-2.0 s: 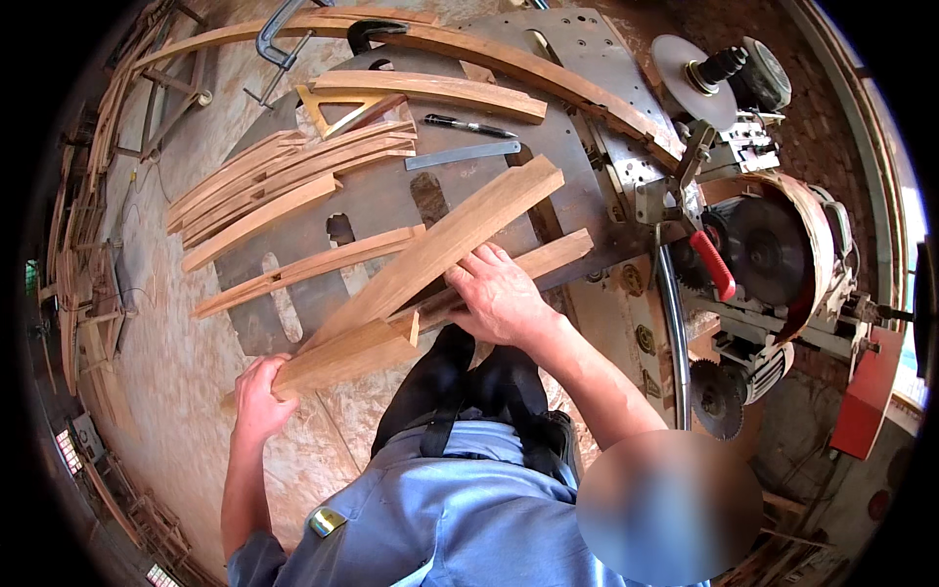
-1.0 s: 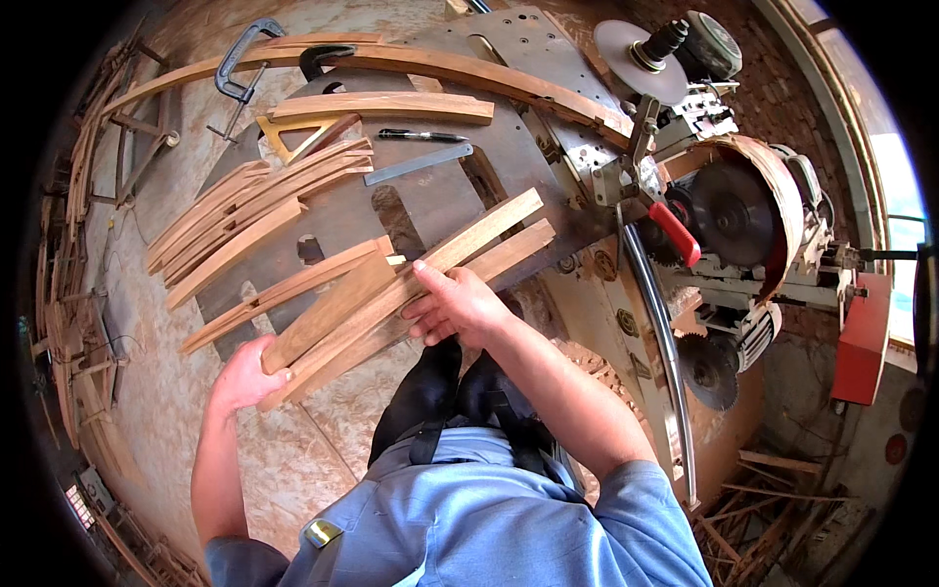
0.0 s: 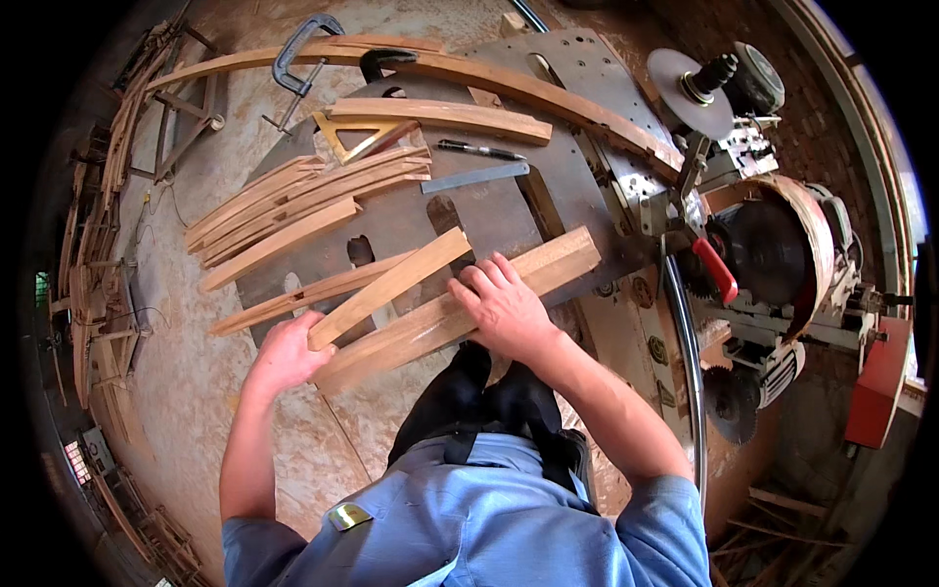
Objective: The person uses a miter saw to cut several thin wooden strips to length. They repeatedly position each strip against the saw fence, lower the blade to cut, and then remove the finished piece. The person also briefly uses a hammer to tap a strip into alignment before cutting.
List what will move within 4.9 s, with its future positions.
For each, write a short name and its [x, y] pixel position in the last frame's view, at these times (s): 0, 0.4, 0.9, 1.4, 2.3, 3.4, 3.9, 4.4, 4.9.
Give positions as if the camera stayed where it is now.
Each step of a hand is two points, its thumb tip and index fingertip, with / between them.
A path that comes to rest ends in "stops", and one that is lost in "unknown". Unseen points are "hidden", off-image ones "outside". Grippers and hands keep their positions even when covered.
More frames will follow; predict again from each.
short wooden strip: [389, 286] [350, 278] [331, 303] [415, 295] [622, 256] [654, 269] [650, 255] [512, 440] [430, 486]
long curved wooden strip: [452, 302] [539, 466] stops
curved wooden strip with pointed ends: [459, 323] [541, 473] stops
metal sliding saw table: [477, 210] [477, 210] [503, 194] [534, 231] [593, 345] [555, 345] stops
left hand: [333, 351]/[322, 321] [326, 314]/[308, 278] [303, 348]/[297, 301] [362, 318]/[394, 276] [611, 259]/[638, 245] [673, 291]/[671, 271] [672, 284]/[669, 262] [490, 459]/[488, 429] [413, 502]/[412, 480]
right hand: [471, 320]/[457, 283] [586, 305]/[576, 304] [602, 255]/[573, 246] [620, 304]/[585, 310] [652, 406]/[631, 392] [662, 409]/[647, 394] [663, 407]/[639, 393] [661, 403]/[637, 400] [566, 501]/[576, 485]

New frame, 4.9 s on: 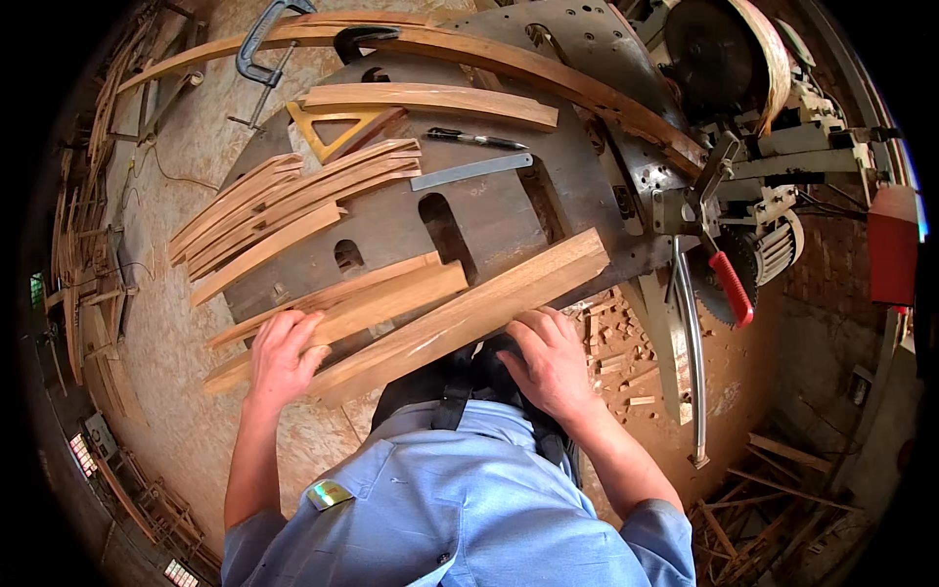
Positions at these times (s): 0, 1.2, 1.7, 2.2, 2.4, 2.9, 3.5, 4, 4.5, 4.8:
curved wooden strip with pointed ends: [462, 326] [481, 328] [502, 330] [486, 319] [487, 320] [494, 315] [497, 315] [503, 315] [457, 384] [357, 331]
left hand: [324, 351]/[319, 316] [407, 361]/[411, 337] [418, 411]/[407, 373] [419, 420]/[404, 385] [422, 422]/[407, 387] [429, 419]/[413, 385] [438, 419]/[420, 387] [436, 418]/[419, 382] [425, 419]/[428, 386] [316, 434]/[293, 411]
right hand: [510, 355]/[517, 326] [495, 342]/[492, 318] [565, 309]/[542, 284] [539, 284]/[518, 271] [539, 283]/[516, 272] [548, 277]/[524, 267] [550, 275]/[526, 266] [552, 287]/[538, 286] [514, 395]/[502, 355] [442, 391]/[452, 355]

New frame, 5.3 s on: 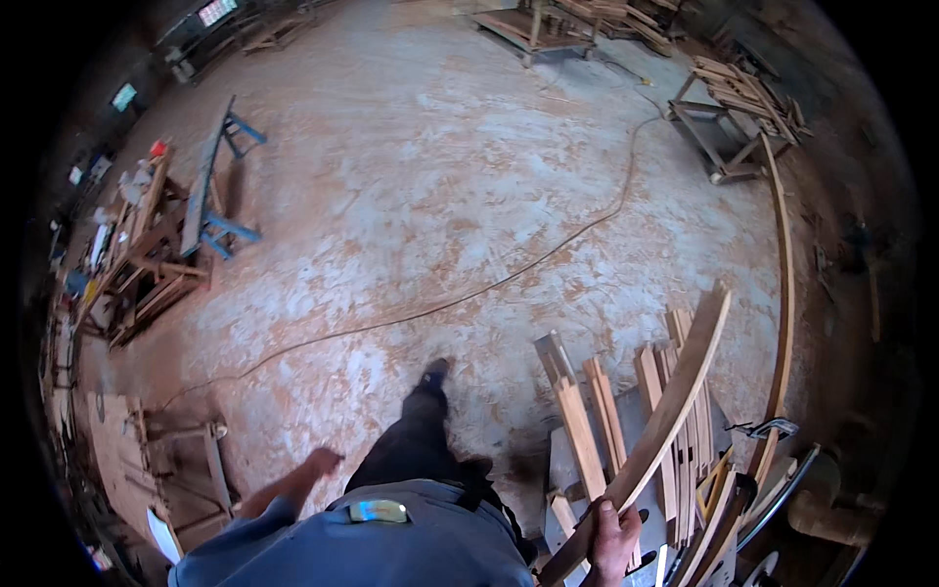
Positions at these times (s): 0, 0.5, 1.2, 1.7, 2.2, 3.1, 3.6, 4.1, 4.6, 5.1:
curved wooden strip with pointed ends: [657, 437] [639, 288] [702, 175] [717, 147] [715, 153] [661, 119] [635, 47] [674, 61] [692, 65] [686, 92]
claw hammer: hidden hidden hidden [775, 115] [775, 115] [774, 119] [771, 141] [784, 97] [700, 56] [711, 92]
left hand: [344, 455]/[344, 460] [331, 244]/[329, 237] [430, 189]/[425, 191] [627, 67]/[624, 68] [678, 55]/[678, 57] [760, 114]/[759, 115] [761, 132]/[761, 131] [767, 84]/[773, 85] [709, 64]/[709, 64] [685, 84]/[684, 87]
right hand: [605, 498]/[602, 498] [614, 311]/[607, 328] [685, 181]/[689, 196] [704, 146]/[706, 153] [698, 142]/[696, 147] [618, 65]/[605, 66] [631, 37]/[623, 30] [663, 53]/[659, 54] [670, 48]/[672, 60] [660, 62]/[658, 72]

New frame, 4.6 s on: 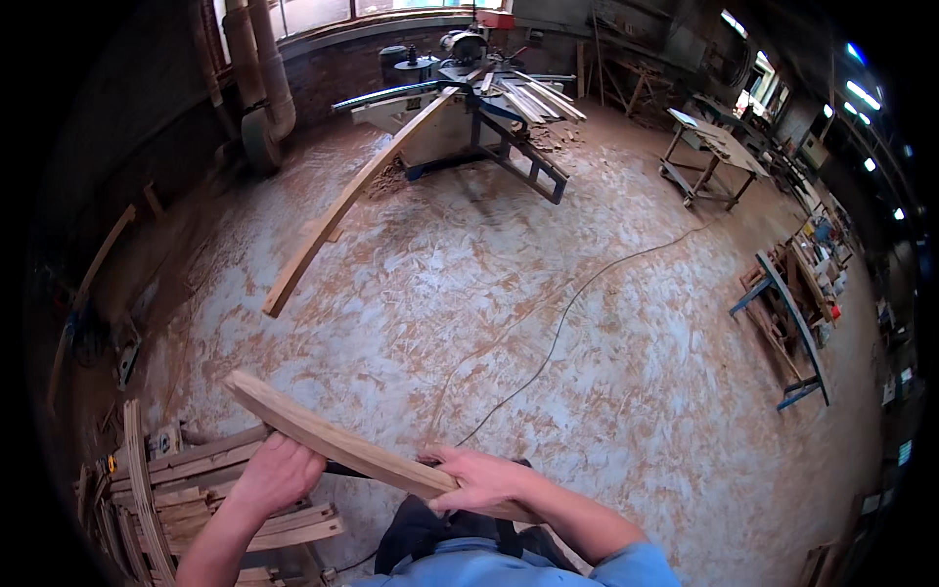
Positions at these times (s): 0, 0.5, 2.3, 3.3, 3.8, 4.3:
curved wooden strip with pointed ends: [374, 459] [505, 253] [627, 128] [628, 128] [636, 135] [673, 163]
claw hammer: [345, 468] [461, 235] [463, 115] [468, 111] [478, 77] [555, 99]
left hand: [308, 463]/[315, 451] [483, 297]/[487, 289] [444, 108]/[447, 110] [447, 103]/[450, 106] [479, 78]/[473, 79] [554, 98]/[551, 100]
right hand: [438, 505]/[430, 479] [543, 321]/[543, 308] [621, 139]/[626, 148] [624, 142]/[627, 146] [633, 147]/[635, 150] [672, 175]/[674, 176]

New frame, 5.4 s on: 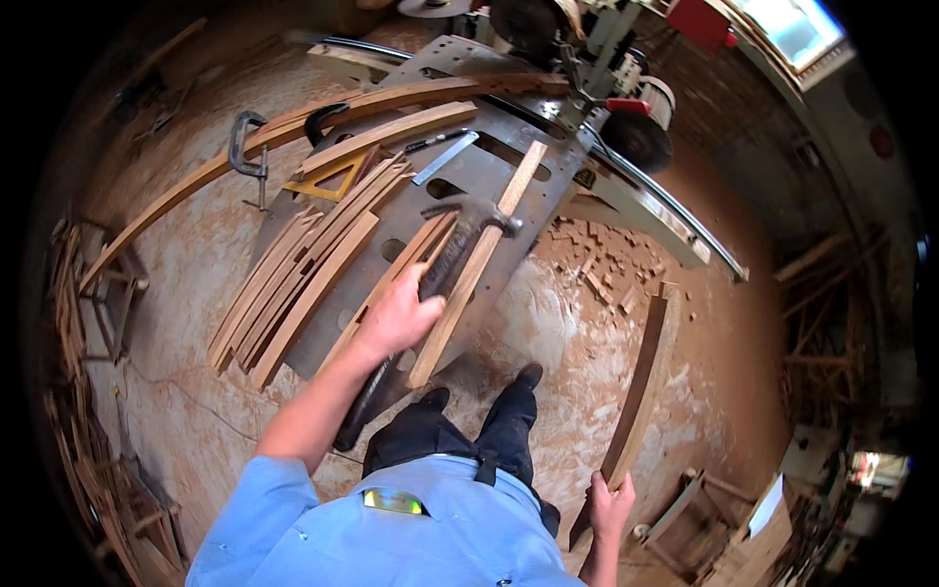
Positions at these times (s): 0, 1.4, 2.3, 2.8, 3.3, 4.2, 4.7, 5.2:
curved wooden strip with pointed ends: [634, 418] [482, 197] [406, 79] [468, 88] [467, 99] [476, 84] stops
claw hammer: [411, 308] [431, 201] stops
metal sliding saw table: [433, 183] [433, 183] [433, 183] [433, 183] [433, 183] [479, 163] stops
left hand: [437, 298]/[424, 263] [530, 218]/[531, 170] [414, 85]/[413, 72] [491, 90]/[486, 80] [474, 101]/[471, 101] [492, 106]/[487, 75] stops
right hand: [598, 472]/[604, 474] [565, 239]/[561, 214] [593, 204]/[590, 199] [595, 218]/[590, 216] [590, 215]/[587, 213] [546, 188]/[541, 194] stops

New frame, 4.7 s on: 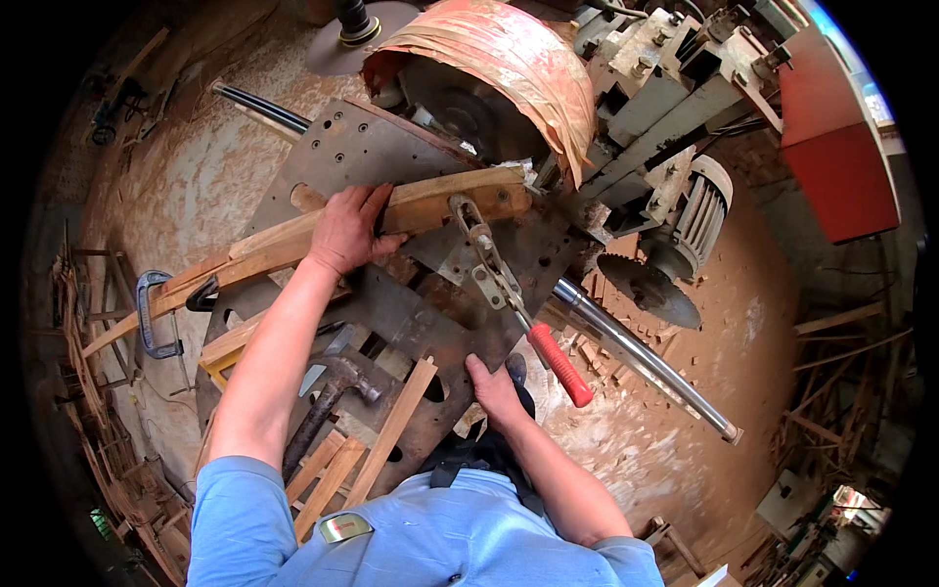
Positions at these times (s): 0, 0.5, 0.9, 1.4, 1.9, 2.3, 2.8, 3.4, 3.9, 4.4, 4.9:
metal sliding saw table: [392, 301] [391, 302] [389, 302] [389, 302] [389, 300] [387, 300] [385, 296] [386, 294] [373, 289] [370, 290] [368, 282]
left hand: [397, 238]/[388, 184] [397, 237]/[389, 183] [393, 237]/[387, 184] [393, 238]/[388, 184] [392, 237]/[387, 185] [389, 237]/[386, 185] [385, 235]/[385, 185] [392, 234]/[385, 183] [385, 233]/[379, 183] [388, 232]/[382, 184] [384, 223]/[374, 178]
right hand: [468, 357]/[473, 342] [469, 357]/[475, 342] [468, 357]/[473, 344] [468, 358]/[473, 346] [468, 357]/[474, 346] [467, 357]/[472, 348] [464, 356]/[476, 342] [462, 350]/[474, 335] [450, 347]/[457, 336] [450, 348]/[468, 328] [451, 341]/[458, 324]

